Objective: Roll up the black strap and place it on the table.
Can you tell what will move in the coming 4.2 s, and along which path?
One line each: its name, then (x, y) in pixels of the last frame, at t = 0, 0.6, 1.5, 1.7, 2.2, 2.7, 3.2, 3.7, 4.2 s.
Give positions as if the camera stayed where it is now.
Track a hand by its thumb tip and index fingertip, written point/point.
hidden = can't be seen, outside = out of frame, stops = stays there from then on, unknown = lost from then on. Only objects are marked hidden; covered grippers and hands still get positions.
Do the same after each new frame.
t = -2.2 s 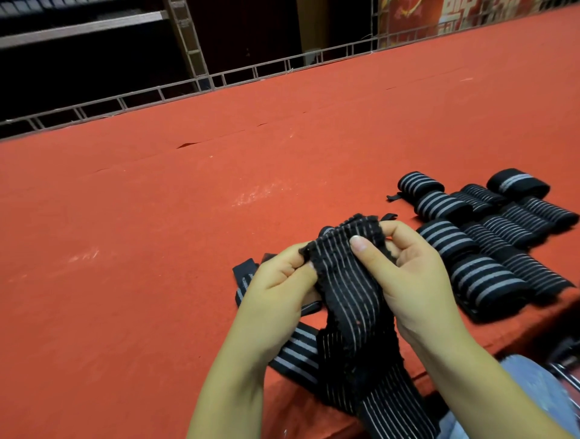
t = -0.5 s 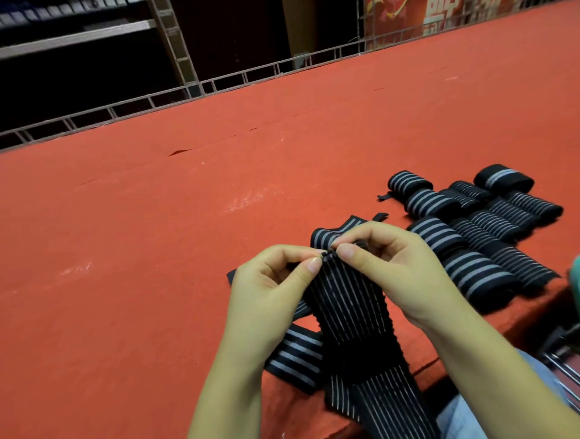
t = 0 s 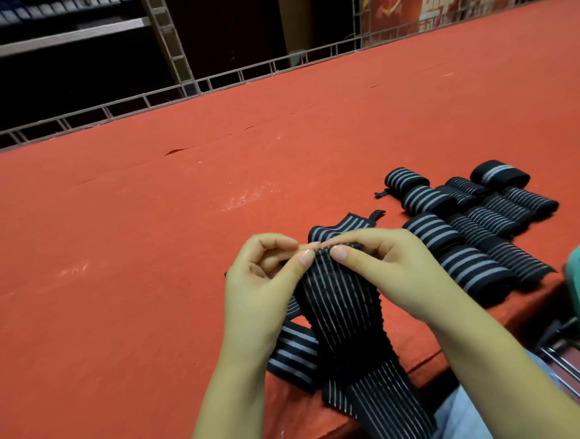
black strap with thin stripes: (353, 330) (337, 337) (342, 319) (334, 327) (335, 327) (340, 318) (333, 321) (338, 301) (324, 313)
left hand: (309, 254)/(296, 246) (298, 227)/(314, 238) (327, 255)/(336, 260) (313, 236)/(324, 271) (305, 247)/(323, 255) (321, 250)/(337, 260) (307, 254)/(323, 258) (313, 247)/(333, 257) (293, 242)/(328, 262)
right hand: (330, 250)/(315, 249) (321, 268)/(305, 249) (337, 239)/(327, 228) (335, 251)/(320, 241) (330, 254)/(315, 249) (341, 246)/(332, 233) (339, 253)/(323, 254) (349, 236)/(339, 227) (325, 268)/(312, 243)

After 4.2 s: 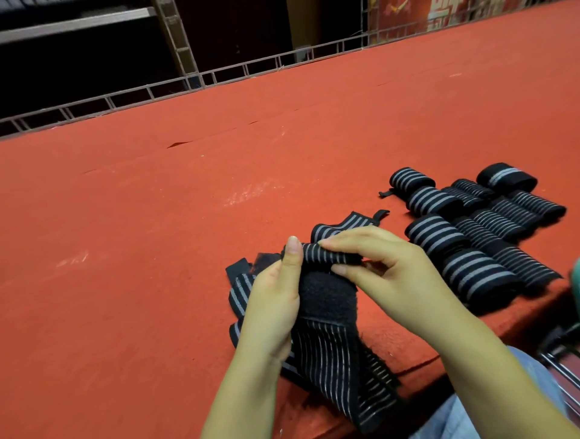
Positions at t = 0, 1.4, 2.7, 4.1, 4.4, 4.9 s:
black strap with thin stripes: (329, 312) (339, 312) (336, 311) (362, 248) (361, 253) (355, 257)
left hand: (300, 239)/(333, 261) (307, 237)/(344, 264) (315, 248)/(337, 270) (346, 264)/(330, 247) (348, 272)/(341, 287) (351, 271)/(341, 245)
right hand: (331, 267)/(318, 241) (338, 273)/(330, 243) (338, 282)/(333, 256) (396, 216)/(384, 196) (390, 216)/(390, 196) (380, 237)/(367, 210)

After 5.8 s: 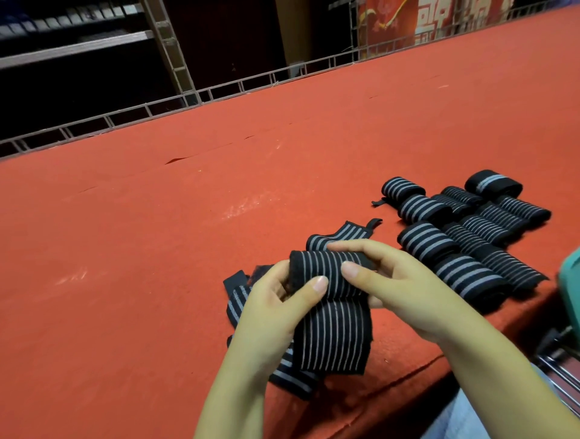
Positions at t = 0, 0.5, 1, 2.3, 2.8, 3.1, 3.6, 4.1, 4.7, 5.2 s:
black strap with thin stripes: (332, 308) (341, 290) (323, 295) (438, 282) (532, 218) (528, 235) (533, 234) (518, 243) (511, 247) (511, 247)
black strap with wide grey stripes: (290, 373) (290, 373) (290, 373) (290, 373) (290, 373) (290, 373) hidden hidden hidden (265, 346)
left hand: (325, 279)/(325, 266) (326, 276)/(341, 274) (315, 258)/(331, 272) (429, 292)/(410, 234) (491, 240)/(475, 224) (487, 236)/(501, 229) (500, 234)/(488, 221) (497, 226)/(488, 225) (359, 258)/(365, 250) (260, 323)/(257, 323)
right hand: (345, 270)/(323, 250) (345, 256)/(347, 233) (337, 281)/(320, 268) (432, 304)/(418, 255) (527, 231)/(534, 202) (530, 245)/(535, 219) (534, 243)/(536, 221) (513, 253)/(523, 233) (378, 267)/(375, 238) (281, 324)/(278, 301)

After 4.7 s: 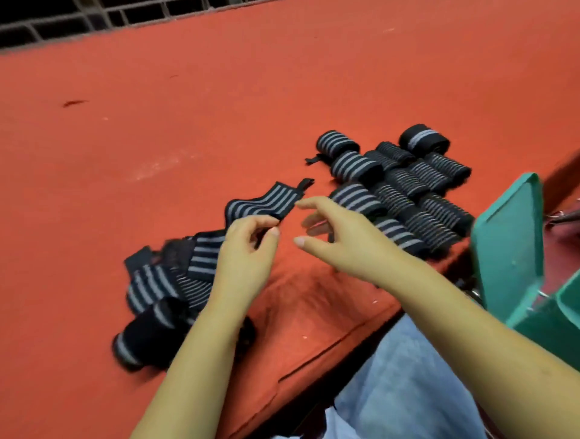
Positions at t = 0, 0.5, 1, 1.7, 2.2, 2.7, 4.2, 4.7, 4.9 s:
black strap with wide grey stripes: hidden (112, 378) hidden outside outside outside (92, 380) hidden hidden
black strap with wide grey stripes: (246, 210) (246, 210) (246, 210) (246, 210) (246, 210) (246, 210) (251, 213) (231, 87) (175, 132)
black strap with thin stripes: (193, 290) (193, 290) hidden hidden (134, 311) (136, 308) (105, 313) stops
left hand: (274, 230)/(281, 222) (158, 313)/(157, 313) (107, 283)/(109, 279) (149, 266)/(147, 267) (116, 286)/(149, 278) (69, 290)/(104, 291) (158, 276)/(183, 278) outside/(58, 47) outside
right hand: (292, 242)/(292, 206) (182, 314)/(176, 287) (167, 223)/(159, 235) (176, 306)/(159, 302) (146, 272)/(126, 246) (172, 263)/(177, 261) (230, 158)/(232, 169) outside unknown

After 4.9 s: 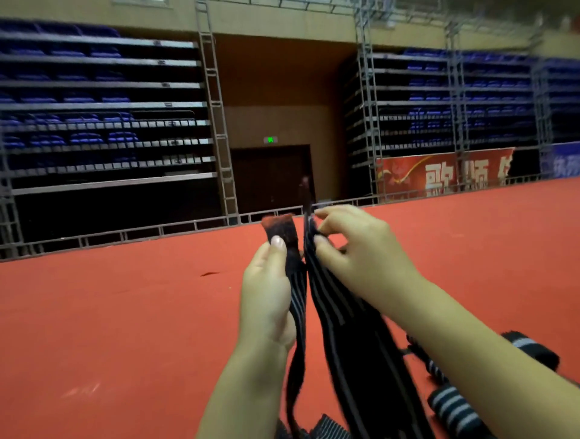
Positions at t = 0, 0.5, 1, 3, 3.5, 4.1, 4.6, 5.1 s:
black strap with wide grey stripes: (295, 317) (299, 332) (304, 352) hidden (289, 380) (275, 303) (278, 381) outside
black strap with wide grey stripes: (358, 339) (351, 345) (344, 351) hidden (312, 342) (288, 271) (310, 345) (319, 414)

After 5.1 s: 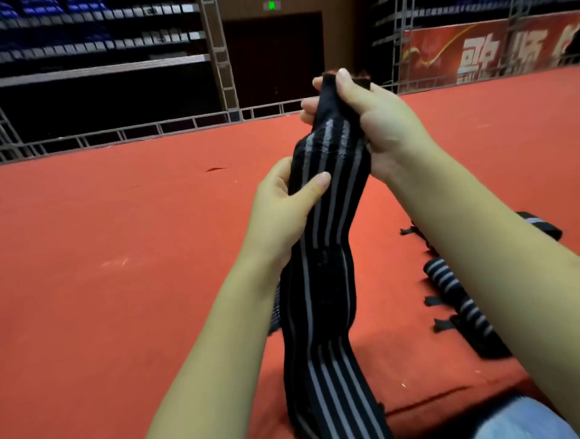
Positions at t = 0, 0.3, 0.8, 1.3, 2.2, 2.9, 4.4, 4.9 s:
black strap with wide grey stripes: (292, 317) (291, 335) (295, 309) (287, 329) (286, 332) (331, 257) (334, 286) (331, 274)
black strap with wide grey stripes: (326, 262) (330, 282) (340, 269) (327, 282) (327, 300) (338, 249) (336, 278) (335, 266)
left hand: (323, 178)/(322, 165) (330, 169)/(326, 166) (331, 194)/(331, 195) (315, 209)/(320, 207) (331, 236)/(324, 226) (334, 223)/(344, 204) (338, 242)/(329, 217) (326, 245)/(343, 241)
right hand: (337, 74)/(315, 86) (338, 102)/(319, 113) (322, 136)/(313, 151) (332, 215)/(314, 199) (329, 216)/(315, 213) (337, 155)/(345, 127) (329, 233)/(334, 200) (342, 219)/(354, 191)

